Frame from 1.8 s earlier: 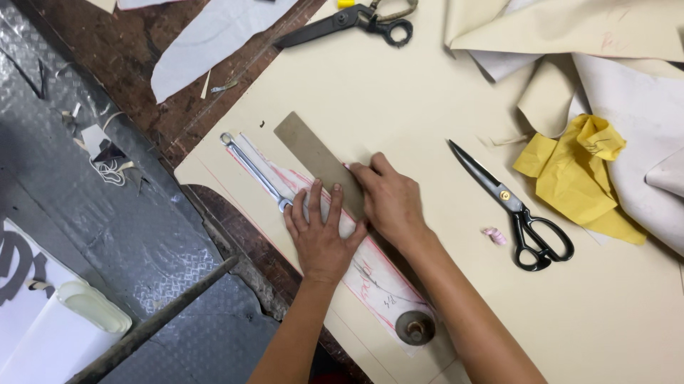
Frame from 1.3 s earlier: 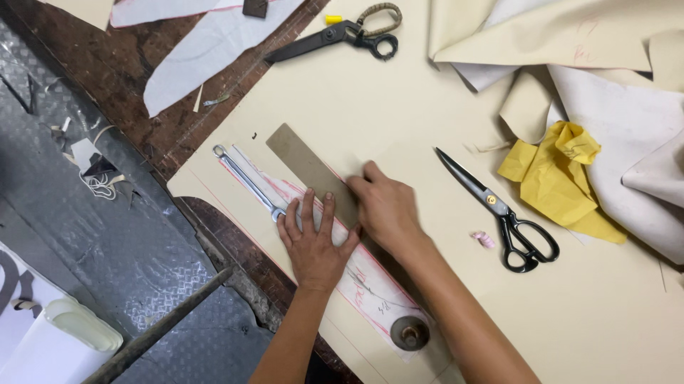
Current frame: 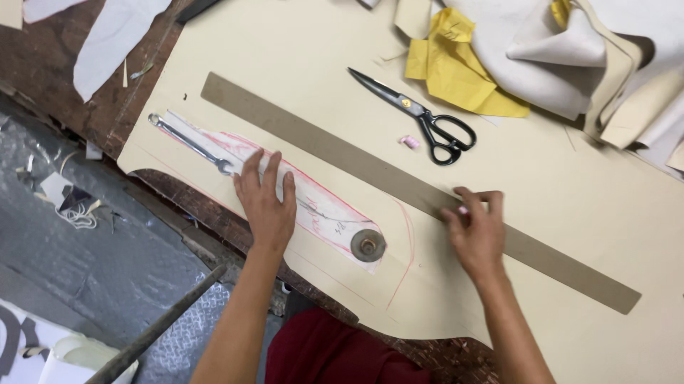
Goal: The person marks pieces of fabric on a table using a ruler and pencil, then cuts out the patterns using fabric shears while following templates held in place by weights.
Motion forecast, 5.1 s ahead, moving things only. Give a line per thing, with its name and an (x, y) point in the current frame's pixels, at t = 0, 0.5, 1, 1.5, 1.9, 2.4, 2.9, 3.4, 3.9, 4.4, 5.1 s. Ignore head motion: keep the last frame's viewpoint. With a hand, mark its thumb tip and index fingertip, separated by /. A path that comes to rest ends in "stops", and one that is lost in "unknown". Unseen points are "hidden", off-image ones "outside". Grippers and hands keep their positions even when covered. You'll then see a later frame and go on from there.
long metal ruler: (415, 190) (405, 204) stops
red marking pencil: (463, 211) (489, 236) stops
black fabric shears with gold pivot: (414, 108) (414, 108) (417, 146) (426, 344) outside outside outside (340, 383) (348, 370) (357, 356) (386, 342)
left hand: (289, 177)/(278, 156) (318, 201)/(319, 183) (360, 209)/(363, 186) (363, 272)/(369, 252) (355, 298)/(369, 259) (350, 310)/(374, 259) (351, 311)/(372, 260) (348, 313)/(373, 260) (347, 312)/(371, 261) (347, 313)/(371, 261) (351, 312)/(377, 262)
right hand: (444, 213)/(456, 191) (471, 179)/(474, 152) (434, 173)/(448, 159) outside/(422, 370) outside outside outside outside outside outside/(339, 374) (376, 377)/(372, 358)

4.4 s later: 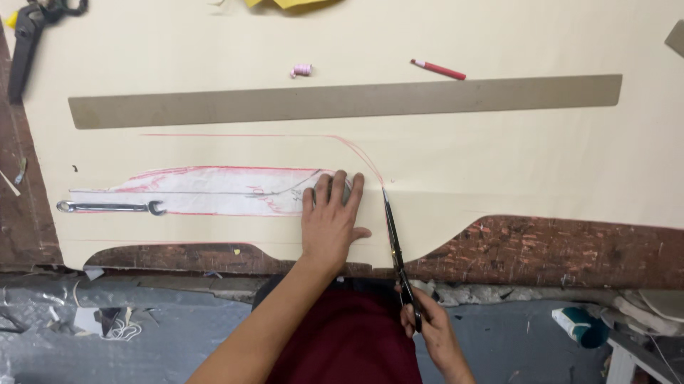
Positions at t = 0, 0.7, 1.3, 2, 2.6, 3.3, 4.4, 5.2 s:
black fabric shears with gold pivot: (399, 263) (415, 236) (426, 199) (435, 142) (428, 101) (400, 87) (320, 94) (292, 93)
left hand: (367, 235)/(357, 175) (370, 232)/(362, 172) (376, 229)/(367, 167) (387, 207)/(378, 147) (393, 196)/(381, 139) (383, 179)/(376, 137) (373, 169)/(364, 137) (186, 132)/(152, 99)
right hand: (406, 302)/(397, 287) (427, 270)/(416, 257) (450, 235)/(438, 227) (473, 163)/(459, 161) (474, 112)/(458, 115) (455, 80)/(437, 91) (364, 90)/(356, 100) (340, 91)/(336, 100)

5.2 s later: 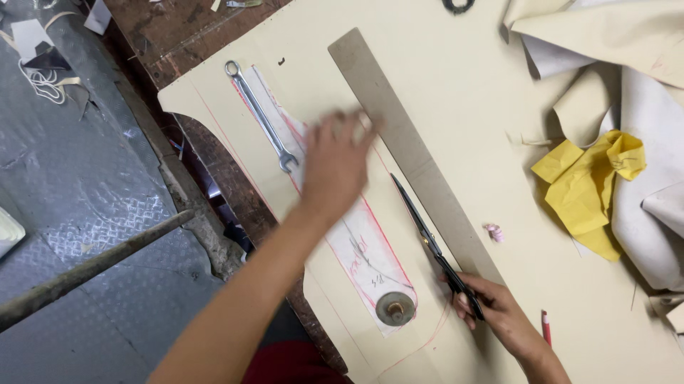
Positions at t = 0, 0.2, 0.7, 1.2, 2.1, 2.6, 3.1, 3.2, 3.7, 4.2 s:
long metal ruler: (449, 219) (450, 212) (448, 189) stops
black fabric shears with gold pivot: (435, 249) (436, 249) (428, 233) (422, 220) (409, 180) (412, 157) (428, 149) (431, 144) (441, 118) (428, 120)
left hand: (353, 163)/(376, 122) (346, 86)/(370, 59) (332, 151)/(335, 124) (348, 194)/(340, 170) (354, 198)/(336, 172) (352, 194)/(336, 169) (354, 194)/(339, 169) (355, 194)/(340, 169) (360, 197)/(344, 171) (359, 198)/(346, 171)
right hand: (459, 296)/(441, 282) (458, 294)/(440, 279) (452, 278)/(435, 264) (445, 263)/(428, 250) (436, 219)/(420, 214) (450, 199)/(431, 196) (476, 178)/(454, 171) (484, 165)/(461, 163) (498, 128)/(474, 125) (483, 135)/(457, 132)

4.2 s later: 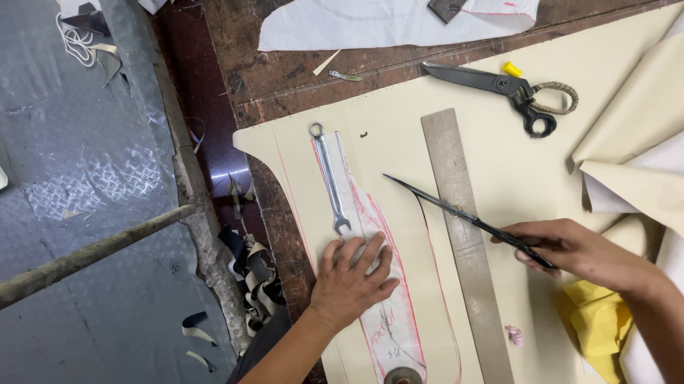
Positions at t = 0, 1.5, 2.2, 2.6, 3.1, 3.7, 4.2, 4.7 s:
black fabric shears with gold pivot: (472, 220) (385, 179) (496, 338) outside outside outside outside outside
left hand: (394, 283)/(386, 254) (393, 293)/(392, 267) (381, 280)/(378, 256) (267, 286)/(267, 273) outside outside outside outside
right hand: (526, 257)/(497, 239) (393, 227)/(380, 218) (484, 383)/(472, 360) outside outside outside outside outside

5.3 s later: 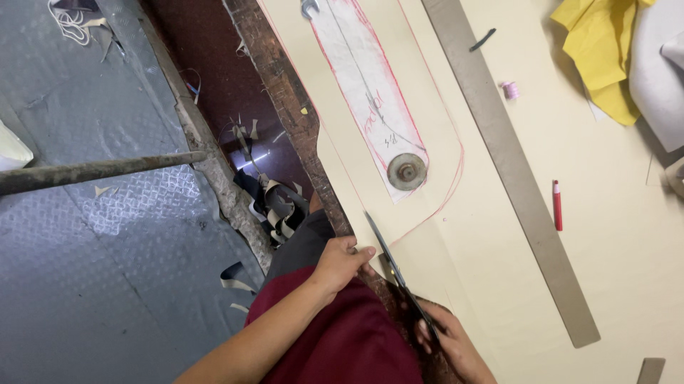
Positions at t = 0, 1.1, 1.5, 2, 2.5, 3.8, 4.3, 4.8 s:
black fabric shears with gold pivot: (399, 277) (385, 251) (375, 231) (367, 232) (361, 208) (343, 144) (333, 115) (319, 87)
narrow cream fabric offcut: (337, 181) (327, 164) (318, 138) (319, 142) (320, 138) (319, 125) (314, 117) (308, 111)
left hand: (373, 250)/(374, 254) (369, 252)/(366, 258) (325, 155)/(309, 146) (326, 167)/(320, 175) (328, 166)/(323, 163) (328, 169)/(324, 167) (321, 170)/(319, 167) (316, 168)/(314, 165)
right hand: (424, 325)/(412, 302) (408, 287)/(393, 273) (395, 273)/(384, 262) (389, 274)/(379, 260) (387, 247)/(370, 234) (358, 171)/(347, 169) (346, 143)/(337, 143) (333, 117)/(324, 119)

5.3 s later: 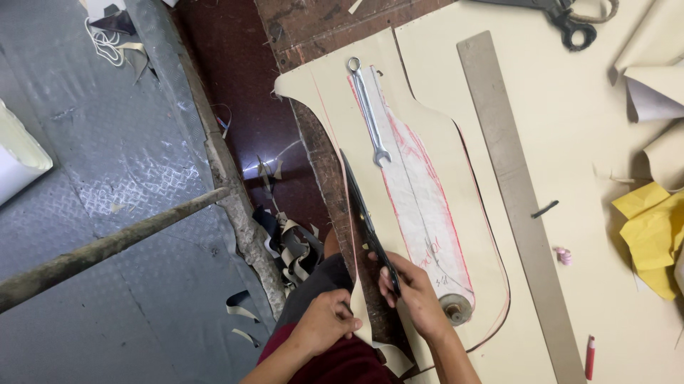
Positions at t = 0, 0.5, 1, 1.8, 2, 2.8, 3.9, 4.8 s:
black fabric shears with gold pivot: (369, 224) (361, 194) (350, 170) (338, 149) (335, 137) (539, 303) (512, 371) (512, 371)
silver wrench: (368, 112) (368, 112) (368, 112) (368, 112) (368, 112) (368, 112) (362, 66) (508, 27)
round metal weight: (455, 309) (455, 309) (455, 309) (455, 309) (455, 309) (455, 309) (455, 309) (576, 250)
narrow cream fabric offcut: (355, 251) (353, 246) (348, 242) (344, 240) (345, 239) hidden hidden hidden
left hand: (362, 320)/(360, 312) (358, 321)/(356, 315) (360, 319)/(359, 311) (357, 323)/(352, 316) (360, 325)/(356, 318) (227, 254)/(223, 242) (360, 70)/(391, 66) (533, 22)/(536, 20)
right hand: (383, 267)/(369, 257) (375, 237)/(363, 229) (364, 210)/(353, 205) (353, 185)/(341, 184) (347, 170)/(337, 171) (523, 347)/(522, 321) (438, 309)/(470, 308) (580, 250)/(592, 251)

